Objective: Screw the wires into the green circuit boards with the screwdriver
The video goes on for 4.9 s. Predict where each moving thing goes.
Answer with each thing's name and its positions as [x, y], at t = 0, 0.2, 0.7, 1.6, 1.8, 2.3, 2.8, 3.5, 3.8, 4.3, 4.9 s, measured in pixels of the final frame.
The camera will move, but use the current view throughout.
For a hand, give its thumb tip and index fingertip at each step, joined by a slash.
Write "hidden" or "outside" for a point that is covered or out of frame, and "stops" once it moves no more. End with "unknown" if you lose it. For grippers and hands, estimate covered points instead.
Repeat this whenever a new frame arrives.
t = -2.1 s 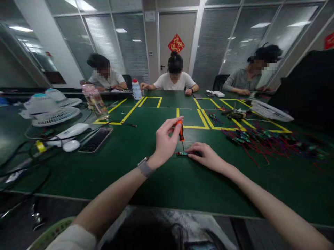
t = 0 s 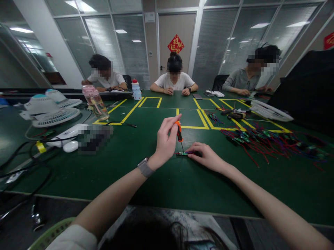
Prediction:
left hand: [177, 124]/[183, 116] [184, 127]/[185, 121] [179, 125]/[184, 116] [181, 126]/[184, 119] stops

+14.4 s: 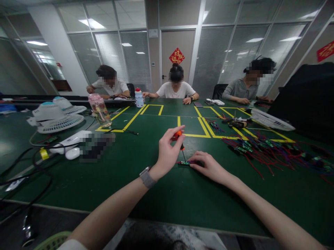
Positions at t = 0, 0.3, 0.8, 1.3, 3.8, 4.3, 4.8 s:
orange and black screwdriver: [181, 144] [181, 143] [182, 144] [181, 142] [179, 153] stops
left hand: [184, 136]/[185, 127] [180, 134]/[182, 123] [184, 136]/[185, 126] [183, 135]/[183, 124] [187, 159]/[186, 160] [187, 159]/[187, 159] unknown
right hand: [190, 165]/[187, 164] [190, 164]/[187, 164] [191, 165]/[187, 164] [188, 164]/[187, 164] [190, 159]/[188, 160] [190, 159]/[190, 160] [191, 156]/[190, 158]

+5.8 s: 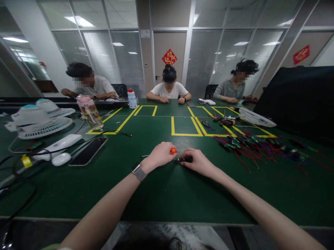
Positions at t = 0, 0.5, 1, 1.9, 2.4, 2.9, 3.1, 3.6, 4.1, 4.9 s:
orange and black screwdriver: [171, 151] [170, 150] [173, 153] [177, 161] [179, 163] [180, 162] [180, 163] [177, 145] [169, 138] [175, 143]
green circuit board with wires: [181, 160] [213, 146] [218, 143] hidden hidden hidden hidden hidden hidden hidden
green circuit board with wires: [206, 124] [206, 124] [206, 124] [206, 124] [201, 123] [197, 123] [189, 123] [183, 164] [174, 170] [175, 170]
left hand: [177, 154]/[177, 155] [176, 152]/[177, 152] [179, 155]/[180, 153] [179, 161]/[181, 160] [181, 162]/[182, 160] [182, 163]/[183, 159] [182, 163]/[183, 159] [184, 144]/[188, 141] [175, 131]/[174, 128] [182, 138]/[181, 135]
right hand: [183, 163]/[180, 161] [213, 148]/[215, 149] [218, 145]/[221, 146] [204, 119]/[205, 118] [200, 126]/[202, 123] [197, 125]/[198, 122] [192, 126]/[190, 124] [183, 167]/[177, 165] [179, 173]/[174, 171] [178, 173]/[176, 172]

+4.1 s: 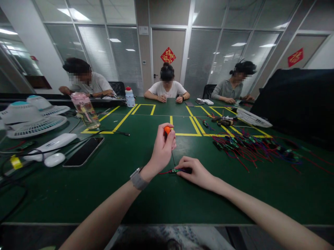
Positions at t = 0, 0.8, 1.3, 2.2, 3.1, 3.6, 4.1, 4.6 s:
orange and black screwdriver: [169, 138] [175, 143] [176, 143] [179, 150] stops
left hand: [176, 131]/[175, 128] [183, 138]/[182, 135] [183, 138]/[182, 134] [191, 146]/[190, 140] [183, 137]/[192, 133] [190, 144]/[191, 139] [187, 142]/[191, 136] [183, 138]/[193, 131]

